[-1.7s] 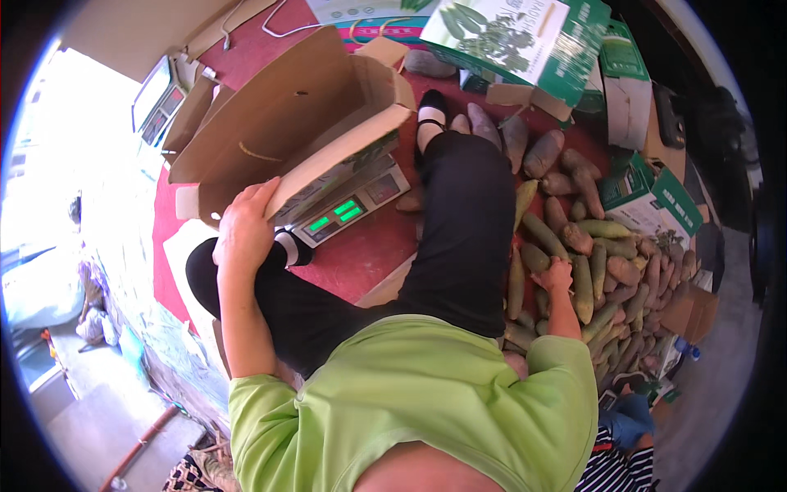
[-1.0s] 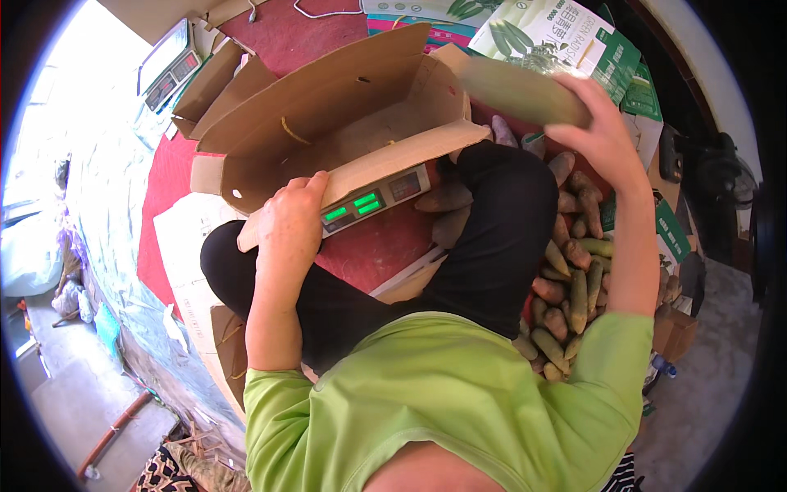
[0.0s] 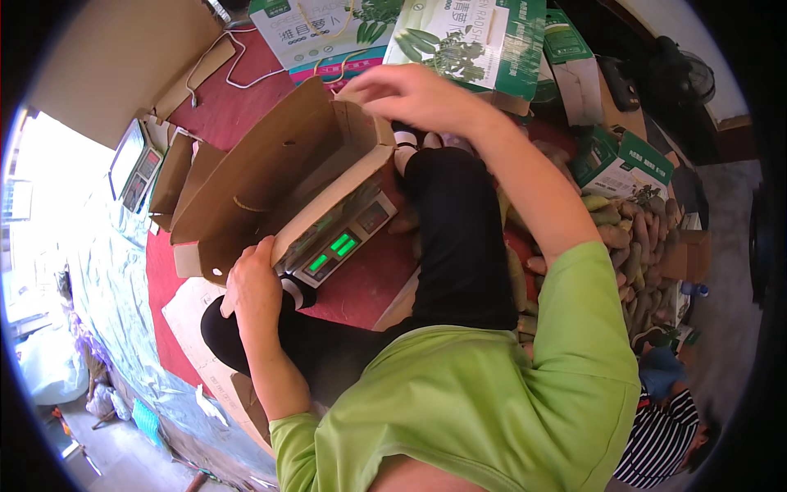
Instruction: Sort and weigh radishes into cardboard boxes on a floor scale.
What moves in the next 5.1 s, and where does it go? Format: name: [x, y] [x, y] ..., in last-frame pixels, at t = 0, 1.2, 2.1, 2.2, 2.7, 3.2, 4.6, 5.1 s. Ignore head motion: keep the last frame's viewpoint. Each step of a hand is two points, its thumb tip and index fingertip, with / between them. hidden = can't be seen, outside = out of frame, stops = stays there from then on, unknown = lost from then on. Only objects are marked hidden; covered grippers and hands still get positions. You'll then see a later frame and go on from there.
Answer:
green radish: [520, 263] [520, 263] [489, 245] [487, 246] [491, 156] [274, 142] hidden hidden
green radish: [522, 263] [522, 263] [522, 263] [522, 263] [522, 263] hidden [507, 272] [505, 271]
left hand: [262, 263]/[268, 239] [250, 262]/[259, 232] [260, 263]/[265, 235] [261, 262]/[265, 235] [265, 259]/[270, 235] [264, 258]/[269, 232] [246, 255]/[253, 229] [256, 250]/[266, 227]
right hand: [370, 108]/[351, 91] [471, 267]/[479, 254] [466, 259]/[478, 245] [467, 261]/[478, 245] [501, 160]/[517, 130] [277, 165]/[272, 125] [508, 302]/[524, 292] [502, 297]/[519, 290]

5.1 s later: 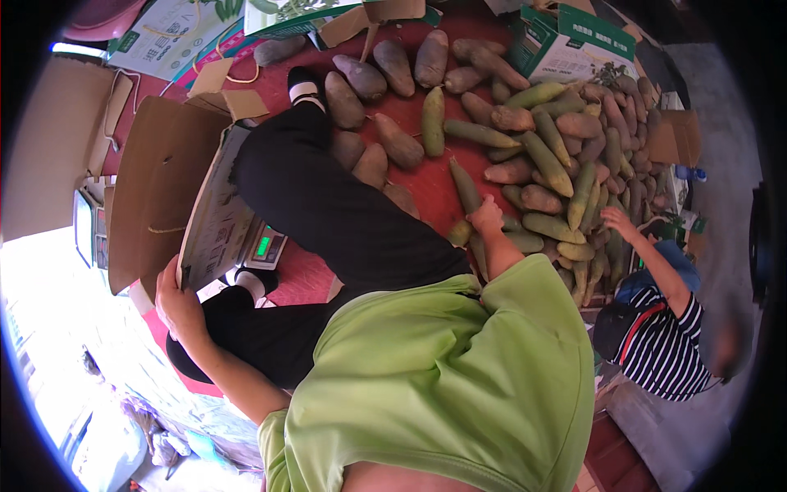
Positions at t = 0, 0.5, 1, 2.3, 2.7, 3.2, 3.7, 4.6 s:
open cardboard box with green print: [184, 197] [171, 198] [163, 213] [178, 206] [177, 203] [179, 200] [173, 203] [167, 210]
green radish: [465, 186] [459, 176] [263, 56] hidden hidden hidden hidden hidden
green radish: [478, 255] [478, 255] [478, 255] [478, 255] [478, 255] [485, 265] [469, 215] [131, 147]
left hand: [177, 280]/[177, 255] [179, 289]/[176, 260] [191, 288]/[183, 264] [181, 297]/[175, 265] [175, 286]/[170, 261] [177, 292]/[174, 261] [186, 289]/[179, 261] [192, 290]/[184, 265]
right hand: [467, 217]/[484, 203] [462, 209]/[472, 190] [319, 82]/[297, 37] [463, 164]/[464, 154] [473, 233]/[477, 223] [473, 250]/[482, 230] [474, 202]/[481, 183] [176, 97]/[171, 52]

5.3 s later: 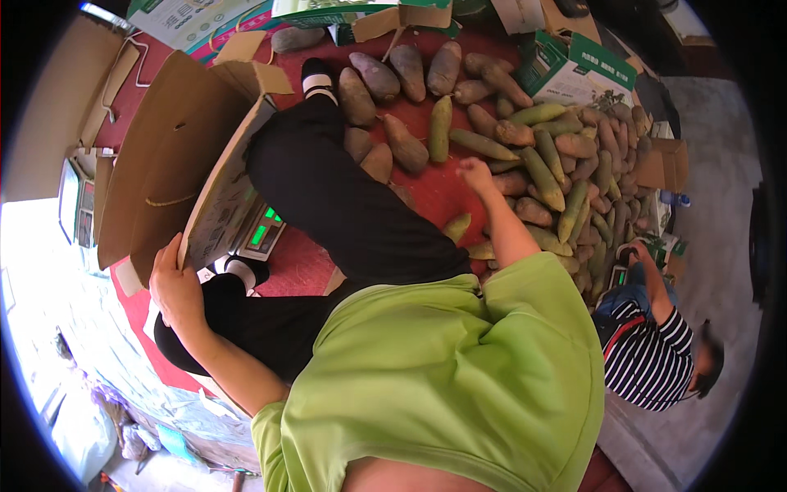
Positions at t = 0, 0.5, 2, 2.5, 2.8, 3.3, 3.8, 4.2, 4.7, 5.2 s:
open cardboard box with green print: [184, 166] [196, 164] [182, 159] [202, 146] [186, 168] [178, 170] [176, 168] [174, 167] [180, 167] [171, 170]
green radish: [482, 250] [482, 250] [424, 65] [198, 97] hidden hidden hidden hidden hidden hidden
green radish: [542, 178] [542, 178] [542, 178] [542, 178] [542, 178] [542, 178] [542, 178] [541, 175] [514, 184] [443, 102]
left hand: [181, 267]/[178, 234] [178, 253]/[177, 231] [181, 265]/[179, 236] [177, 255]/[177, 228] [175, 248]/[175, 228] [171, 245]/[168, 234] [166, 245]/[163, 236] [166, 244]/[163, 238] [169, 246]/[167, 231] [189, 259]/[182, 236]
right hand: [456, 171]/[462, 165] [459, 206]/[463, 200] [432, 100]/[446, 76] [114, 189]/[106, 174] [231, 140]/[233, 118] [503, 185]/[506, 182] [550, 199]/[568, 186] [536, 203]/[554, 193] [505, 193]/[510, 194] [463, 138]/[462, 117]

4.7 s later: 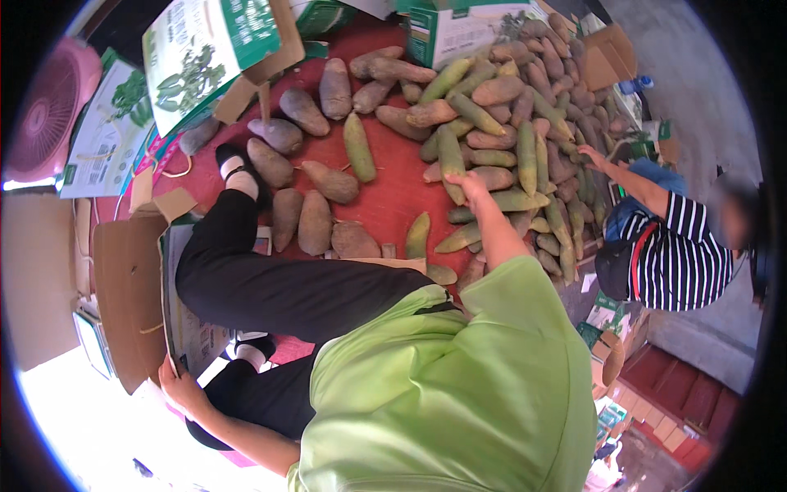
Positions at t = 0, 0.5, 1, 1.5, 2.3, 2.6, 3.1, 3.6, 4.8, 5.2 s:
open cardboard box with green print: [154, 299] [144, 310] [150, 320] [156, 298] [145, 295] [149, 295] [150, 296] [141, 308] [152, 300] [149, 295]
green radish: [451, 164] [311, 144] [116, 276] hidden hidden hidden hidden hidden hidden hidden
short green radish: [418, 235] [418, 235] [418, 235] [418, 235] [415, 237] [414, 234] [376, 151] [93, 231] hidden hidden
right hand: [449, 176]/[458, 172] [353, 162]/[350, 138] [149, 263]/[130, 231] [394, 175]/[401, 174] [408, 240]/[428, 230] [407, 237]/[425, 225] [378, 158]/[386, 132] [119, 220]/[91, 169] [459, 241]/[461, 233] [426, 256]/[429, 243]

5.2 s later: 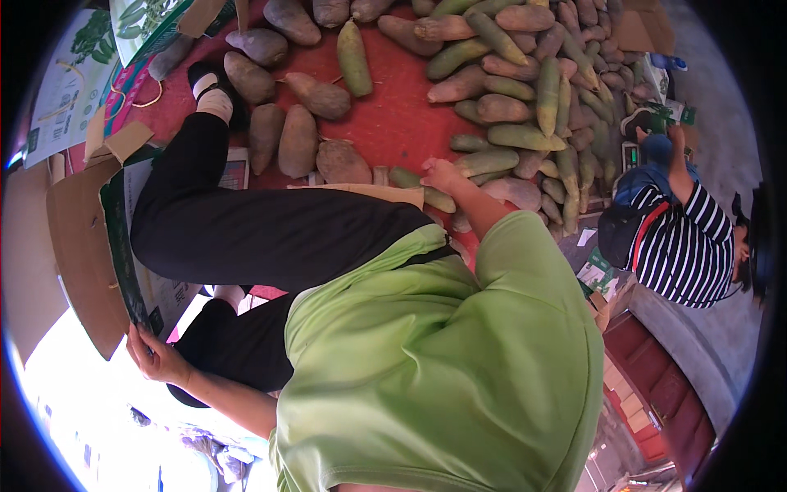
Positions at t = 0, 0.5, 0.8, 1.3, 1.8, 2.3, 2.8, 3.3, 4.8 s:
open cardboard box with green print: [111, 248] [114, 256] [113, 271] [117, 296] [116, 306] [108, 300] [105, 299] [113, 308] [123, 290]
green radish: [422, 188] [404, 177] [416, 156] [390, 121] [324, 79] [328, 85] [19, 219] [122, 313] hidden
left hand: [137, 327]/[132, 321] [142, 328]/[136, 321] [143, 323]/[135, 318] [144, 324]/[138, 321] [143, 339]/[135, 335] [151, 334]/[148, 337] [157, 333]/[155, 338] [151, 339]/[146, 341] [141, 370]/[137, 364]
right hand: [422, 184]/[426, 169] [408, 190]/[415, 166] [420, 167]/[425, 147] [391, 126]/[390, 101] [332, 92]/[330, 62] [337, 98]/[332, 65] unknown

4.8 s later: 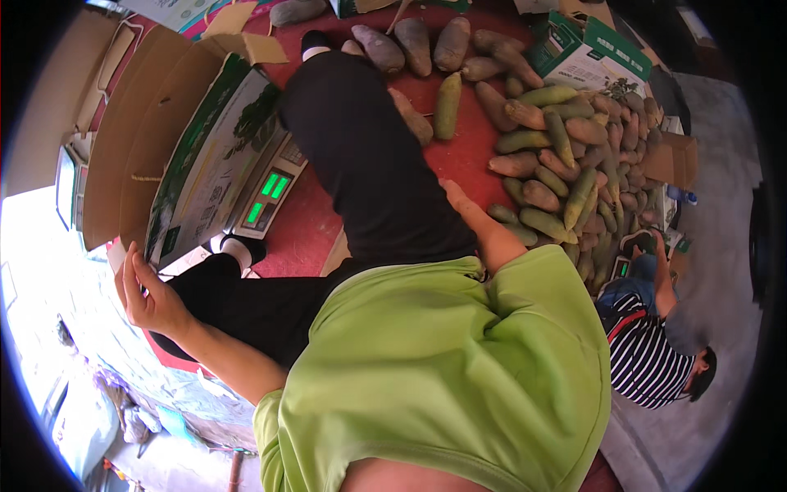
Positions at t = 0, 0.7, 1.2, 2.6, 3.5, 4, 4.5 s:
open cardboard box with green print: [182, 148] [191, 119] [188, 116] [190, 112] [196, 130] [197, 120] [189, 120]
left hand: [137, 245]/[136, 235] [135, 221]/[134, 211] [131, 224]/[130, 211] [130, 220]/[127, 208] [131, 224]/[128, 215] [122, 236]/[114, 226] [102, 262]/[103, 251]
right hand: [430, 188]/[428, 186] [433, 181]/[435, 173] [396, 124]/[392, 113] [444, 177]/[445, 181] [446, 195]/[445, 196] [450, 156]/[449, 153] outside

